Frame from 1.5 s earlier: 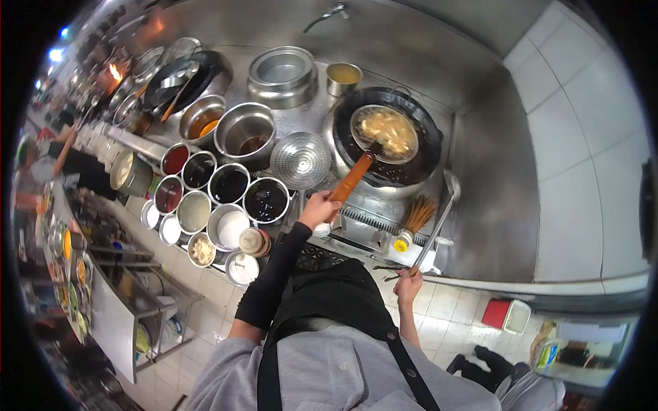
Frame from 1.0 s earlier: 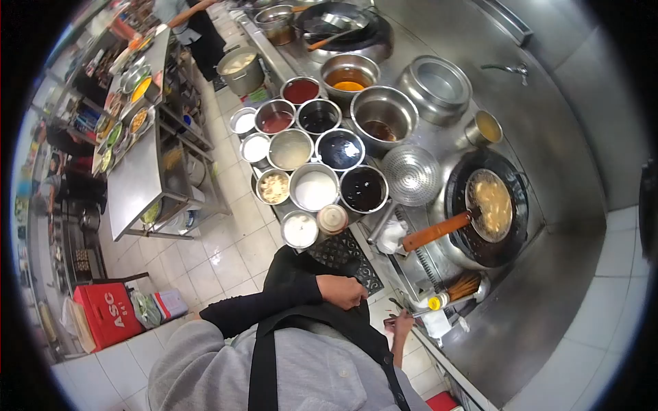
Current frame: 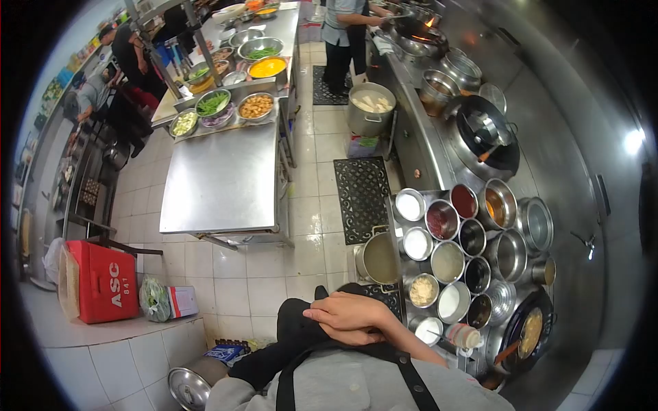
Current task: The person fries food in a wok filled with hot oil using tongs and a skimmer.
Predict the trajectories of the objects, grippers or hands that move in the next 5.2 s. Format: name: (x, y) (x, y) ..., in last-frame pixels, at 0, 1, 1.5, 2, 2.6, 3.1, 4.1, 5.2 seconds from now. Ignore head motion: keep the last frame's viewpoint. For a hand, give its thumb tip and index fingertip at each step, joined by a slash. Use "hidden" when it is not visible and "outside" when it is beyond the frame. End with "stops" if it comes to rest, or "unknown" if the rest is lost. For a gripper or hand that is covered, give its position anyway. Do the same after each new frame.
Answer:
left hand: (378, 346)/(387, 340) (332, 208)/(338, 207) (292, 197)/(299, 195) (283, 185)/(290, 184) (280, 188)/(287, 187) (284, 193)/(291, 191) (283, 196)/(290, 195) unknown
right hand: (309, 311)/(324, 318) (264, 188)/(276, 192) (223, 168)/(229, 173) (220, 159)/(226, 164) (219, 164)/(223, 169) (225, 167)/(229, 171) stops

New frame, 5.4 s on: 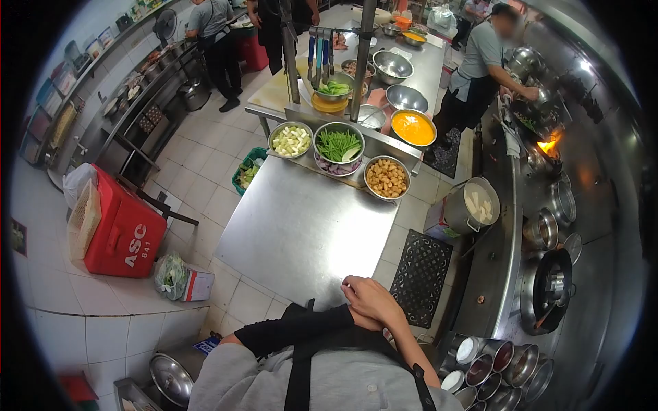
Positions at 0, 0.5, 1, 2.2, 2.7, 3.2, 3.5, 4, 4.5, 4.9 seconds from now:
right hand: (345, 288)/(348, 288) (346, 290)/(350, 291) (463, 316)/(455, 335) unknown

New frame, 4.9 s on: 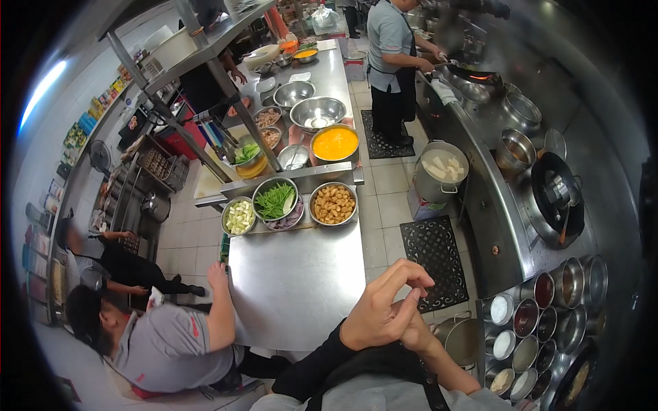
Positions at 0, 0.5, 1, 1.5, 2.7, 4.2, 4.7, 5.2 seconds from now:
left hand: (417, 294)/(428, 283) (438, 260)/(441, 258) (482, 260)/(480, 268) (486, 266)/(483, 280) (511, 251)/(506, 266) (535, 242)/(525, 258) (532, 277)/(523, 283) (502, 373)/(494, 375)
right hand: (387, 324)/(378, 318) (413, 301)/(407, 293) (448, 299)/(443, 302) (463, 299)/(462, 303) (484, 286)/(482, 290) (504, 244)/(500, 247) (511, 258)/(508, 259) (496, 352)/(492, 352)

